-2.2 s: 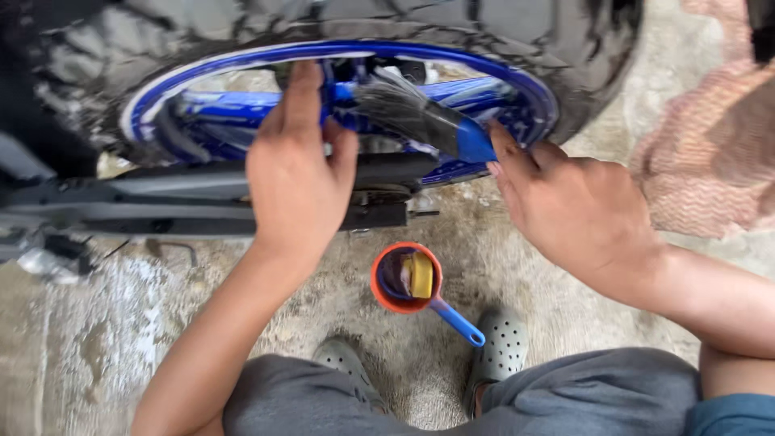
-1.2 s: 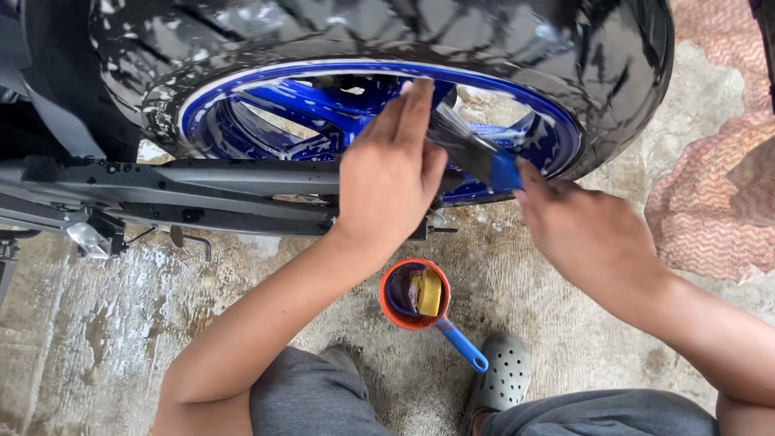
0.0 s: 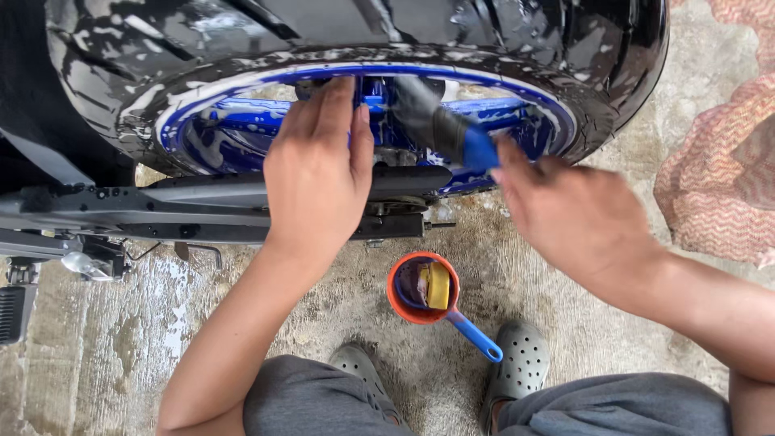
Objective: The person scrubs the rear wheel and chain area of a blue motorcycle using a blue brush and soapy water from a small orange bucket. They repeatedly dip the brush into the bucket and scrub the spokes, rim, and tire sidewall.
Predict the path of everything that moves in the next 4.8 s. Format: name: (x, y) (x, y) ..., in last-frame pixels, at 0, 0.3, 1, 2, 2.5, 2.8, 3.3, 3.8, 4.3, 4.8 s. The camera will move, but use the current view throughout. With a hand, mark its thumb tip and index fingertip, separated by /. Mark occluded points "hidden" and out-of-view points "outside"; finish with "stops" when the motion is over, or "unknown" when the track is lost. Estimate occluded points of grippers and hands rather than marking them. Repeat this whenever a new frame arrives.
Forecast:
blue-handled paintbrush: (480, 148) (498, 133) (526, 131) (525, 161) (486, 145) (435, 159) (386, 170) (376, 173) (376, 180) (375, 185)
left hand: (360, 114)/(342, 75) (364, 129)/(363, 72) (371, 128)/(363, 68) (361, 121)/(363, 69) (354, 118)/(338, 76) (351, 154)/(337, 89) (364, 165)/(349, 87) (343, 165)/(333, 94) (335, 162)/(326, 102) (327, 159)/(316, 101)
right hand: (508, 186)/(512, 142) (524, 184)/(530, 139) (537, 171)/(546, 132) (544, 197)/(553, 152) (514, 194)/(515, 139) (489, 246)/(472, 174) (411, 238)/(401, 221) (399, 239)/(390, 227) (393, 224)/(399, 215) (401, 219)/(417, 208)

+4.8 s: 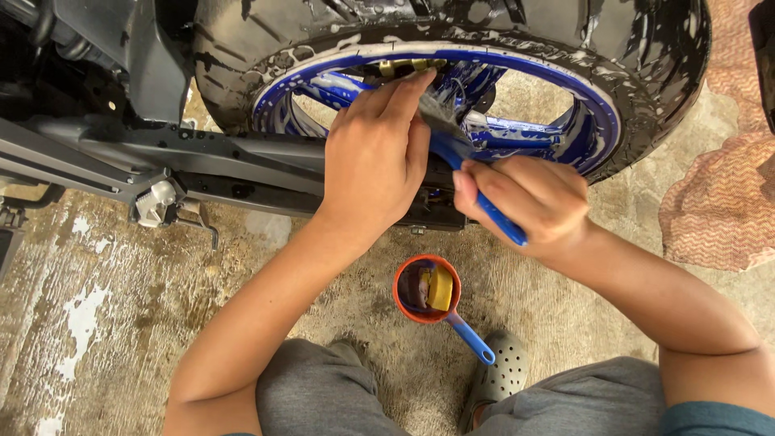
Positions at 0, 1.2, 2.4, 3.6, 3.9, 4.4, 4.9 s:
blue-handled paintbrush: (448, 149) (532, 145) (497, 125) (500, 115) (506, 132) (485, 122) (529, 165)
left hand: (413, 118)/(426, 66) (456, 112)/(446, 66) (448, 112)/(455, 68) (452, 116)/(454, 77) (451, 117)/(452, 75) (452, 115)/(454, 75) (461, 133)/(465, 88)
right hand: (464, 181)/(479, 174) (559, 209)/(573, 199) (526, 160)/(524, 147) (517, 156)/(520, 145) (515, 183)/(520, 165) (504, 175)/(511, 157) (562, 212)/(576, 196)

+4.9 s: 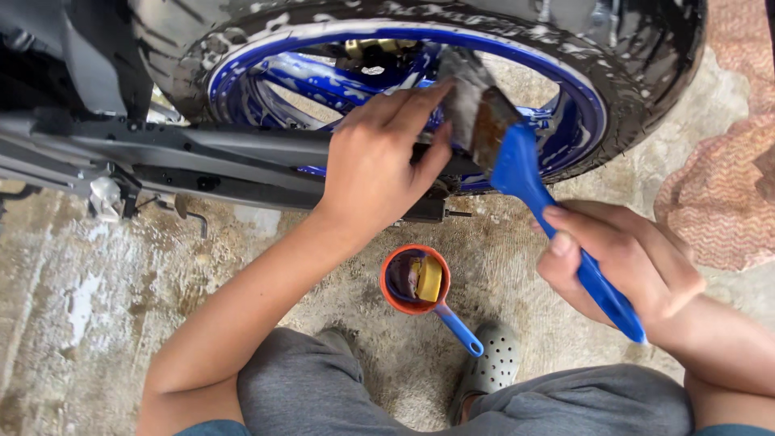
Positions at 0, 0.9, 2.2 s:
blue-handled paintbrush: (517, 163) (488, 168) (407, 139)
left hand: (446, 129)/(447, 80) (473, 186)/(509, 117) (421, 141)/(419, 103)
right hand: (553, 215)/(567, 198) (472, 245)/(488, 211) (492, 178)/(500, 157)

